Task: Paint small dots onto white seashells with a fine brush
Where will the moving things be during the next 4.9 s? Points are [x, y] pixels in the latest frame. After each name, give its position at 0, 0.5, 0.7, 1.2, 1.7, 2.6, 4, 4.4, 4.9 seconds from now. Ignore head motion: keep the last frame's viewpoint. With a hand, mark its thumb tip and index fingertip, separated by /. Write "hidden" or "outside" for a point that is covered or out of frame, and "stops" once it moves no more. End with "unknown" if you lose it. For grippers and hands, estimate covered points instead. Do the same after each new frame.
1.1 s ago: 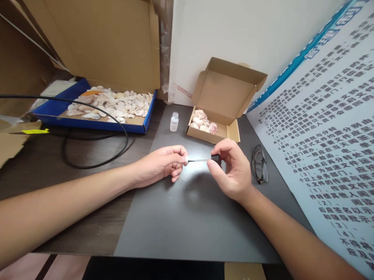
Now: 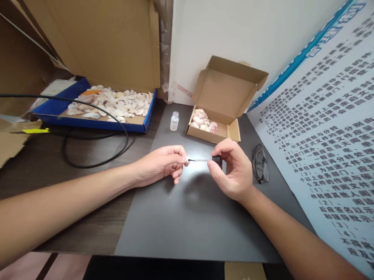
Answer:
fine brush with black cap handle: [205, 161] [205, 162] [203, 161] [207, 158] [219, 143] [216, 145] [224, 138] [223, 140] [219, 132]
small white seashell: [186, 159] [187, 159] [186, 159] [187, 158] [210, 112] hidden hidden hidden hidden
round white seashell: hidden hidden hidden hidden hidden hidden hidden [150, 97] [188, 144]
left hand: [191, 160]/[185, 162] [189, 160]/[183, 162] [189, 161]/[183, 163] [189, 159]/[186, 161] [200, 119]/[201, 119] [191, 90]/[189, 91] [129, 112]/[128, 110] [149, 99]/[148, 98] [189, 142]/[189, 146]
right hand: [209, 161]/[215, 159] [207, 163]/[212, 162] [207, 163]/[212, 161] [209, 157]/[213, 156] [224, 143]/[228, 140] [218, 145]/[224, 142] [226, 134]/[227, 138] [225, 135]/[226, 138] [223, 128]/[219, 129]

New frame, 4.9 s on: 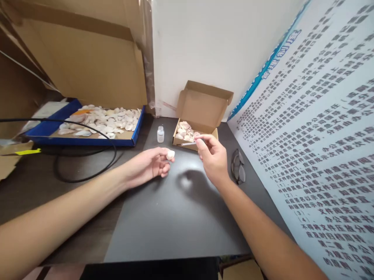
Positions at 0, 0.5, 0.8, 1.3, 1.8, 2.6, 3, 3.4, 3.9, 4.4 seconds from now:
fine brush with black cap handle: [195, 143] [185, 155] [186, 156] stops
round white seashell: [171, 155] [170, 160] [169, 161] [170, 161] stops
left hand: [171, 153]/[171, 156] [171, 163]/[170, 163] [171, 163]/[169, 165] [173, 165]/[169, 164] [174, 165]/[169, 165] [175, 163]/[171, 166] [177, 164]/[172, 167] stops
right hand: [196, 140]/[195, 141] [189, 154]/[189, 152] [190, 155]/[190, 152] [187, 157]/[187, 154] [188, 158]/[189, 155] [190, 157]/[190, 156] stops

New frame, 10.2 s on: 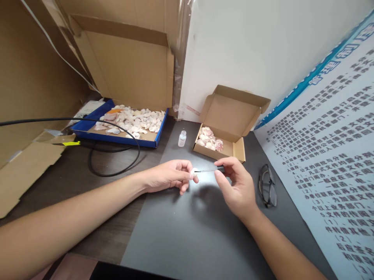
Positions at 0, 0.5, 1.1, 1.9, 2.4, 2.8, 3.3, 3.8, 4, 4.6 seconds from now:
right hand: [215, 171]/[215, 168] [215, 172]/[214, 169] [216, 172]/[216, 170] [212, 169]/[214, 170] [215, 167]/[219, 174] [215, 167]/[220, 174] [211, 168]/[215, 171] [216, 167]/[218, 171] [213, 167]/[217, 172] [216, 166]/[221, 172]

